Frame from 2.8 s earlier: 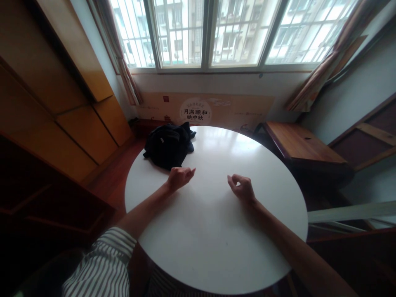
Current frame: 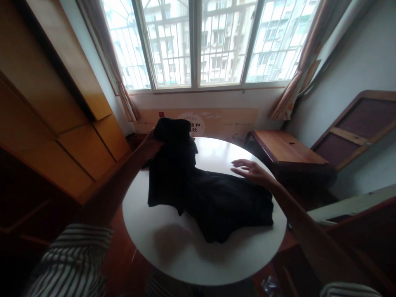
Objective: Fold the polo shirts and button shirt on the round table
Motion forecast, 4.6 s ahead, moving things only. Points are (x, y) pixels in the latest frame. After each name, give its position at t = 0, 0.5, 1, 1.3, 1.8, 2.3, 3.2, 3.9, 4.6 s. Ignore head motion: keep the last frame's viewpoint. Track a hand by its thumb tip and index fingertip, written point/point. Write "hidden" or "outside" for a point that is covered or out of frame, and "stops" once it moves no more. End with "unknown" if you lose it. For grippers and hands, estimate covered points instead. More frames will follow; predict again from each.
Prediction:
black polo shirt: hidden (198, 189) (199, 169) (208, 186) (207, 184) (195, 207) (203, 203) (205, 197) (204, 194)
right hand: (232, 170)/(231, 164) (215, 180)/(223, 184) (222, 115)/(224, 115) (227, 206)/(225, 197) (243, 204)/(240, 202) (228, 201)/(226, 199) (250, 157)/(250, 158) (234, 142)/(235, 142) (245, 249)/(237, 228)

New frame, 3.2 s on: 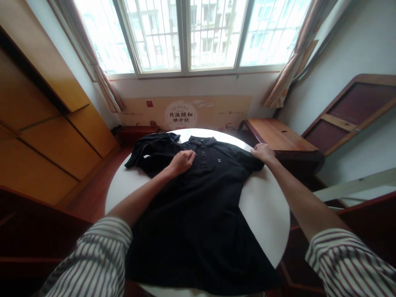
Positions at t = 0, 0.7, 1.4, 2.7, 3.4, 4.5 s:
black polo shirt: (199, 202) (201, 193) (201, 196) (205, 196) (204, 189) (201, 207)
left hand: (194, 157)/(195, 157) (184, 134)/(185, 133) (162, 249)/(169, 228) (193, 135)/(190, 140) (190, 128)/(189, 122) (152, 236)/(154, 220)
right hand: (248, 149)/(248, 150) (231, 133)/(231, 133) (250, 256)/(240, 233) (218, 133)/(219, 139) (219, 130)/(219, 123) (264, 275)/(261, 249)

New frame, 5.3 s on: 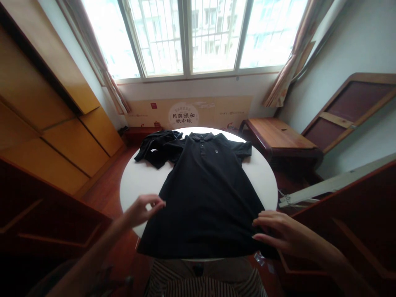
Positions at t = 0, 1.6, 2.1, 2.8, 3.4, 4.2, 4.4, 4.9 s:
left hand: (164, 202)/(163, 206) (186, 163)/(188, 158) (184, 160)/(185, 154) (184, 160)/(184, 155) stops
right hand: (252, 230)/(252, 228) (175, 193)/(171, 179) (171, 220)/(163, 199) (243, 145)/(250, 147) (254, 144)/(254, 144) (216, 150)/(217, 145) (212, 172)/(211, 167) (211, 182)/(215, 188)

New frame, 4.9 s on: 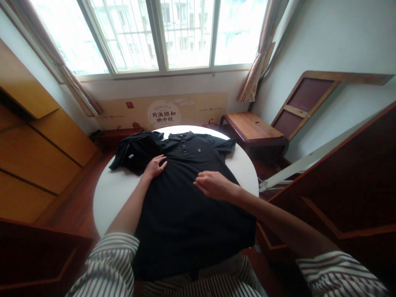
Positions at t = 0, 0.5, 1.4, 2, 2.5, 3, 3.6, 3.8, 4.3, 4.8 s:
left hand: (166, 162)/(167, 158) (163, 161)/(165, 161) (165, 280)/(174, 246) (158, 271)/(166, 259) (145, 259)/(156, 254) unknown
right hand: (196, 183)/(201, 188) (216, 161)/(223, 167) (229, 187)/(228, 181) (192, 268)/(189, 256) (206, 258)/(202, 260) (234, 245)/(212, 230) (297, 251)/(265, 235) (294, 252)/(262, 238) (203, 178)/(198, 175) (194, 148)/(196, 142)

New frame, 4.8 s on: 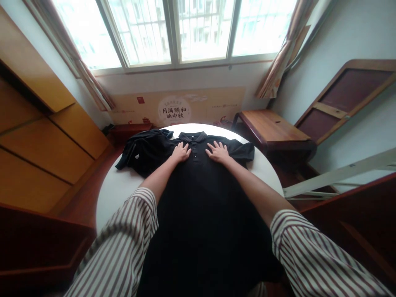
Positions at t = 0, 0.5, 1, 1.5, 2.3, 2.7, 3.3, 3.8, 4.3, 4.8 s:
left hand: (191, 150)/(187, 145) (190, 143)/(188, 140) (187, 142)/(188, 143) (215, 164)/(216, 157) (210, 164)/(217, 156) (212, 164)/(218, 155) (208, 162)/(212, 157) (204, 162)/(209, 158) (151, 141)/(139, 139) (146, 132)/(143, 129)
right hand: (205, 150)/(208, 144) (198, 144)/(199, 140) (205, 153)/(207, 148) (241, 139)/(242, 139) (219, 141)/(221, 142) (222, 139)/(224, 137) (243, 163)/(240, 155) (211, 159)/(211, 149) (211, 159)/(211, 151) unknown

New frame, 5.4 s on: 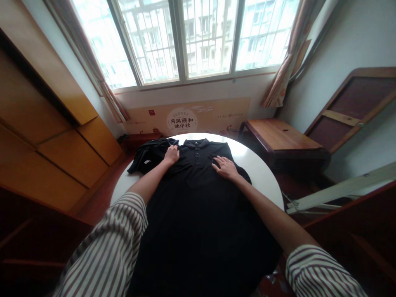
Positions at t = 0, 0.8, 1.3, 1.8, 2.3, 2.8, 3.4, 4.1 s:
black polo shirt: (199, 205) (204, 201) (205, 197) (206, 195) (205, 192) (203, 195) (203, 195) (204, 198)
right hand: (213, 164)/(214, 158) (231, 140)/(232, 138) (224, 136)/(223, 136) (208, 141)/(211, 140) (211, 141)/(210, 137) (230, 203)/(227, 186) (273, 273)/(255, 252) (296, 274)/(273, 267)

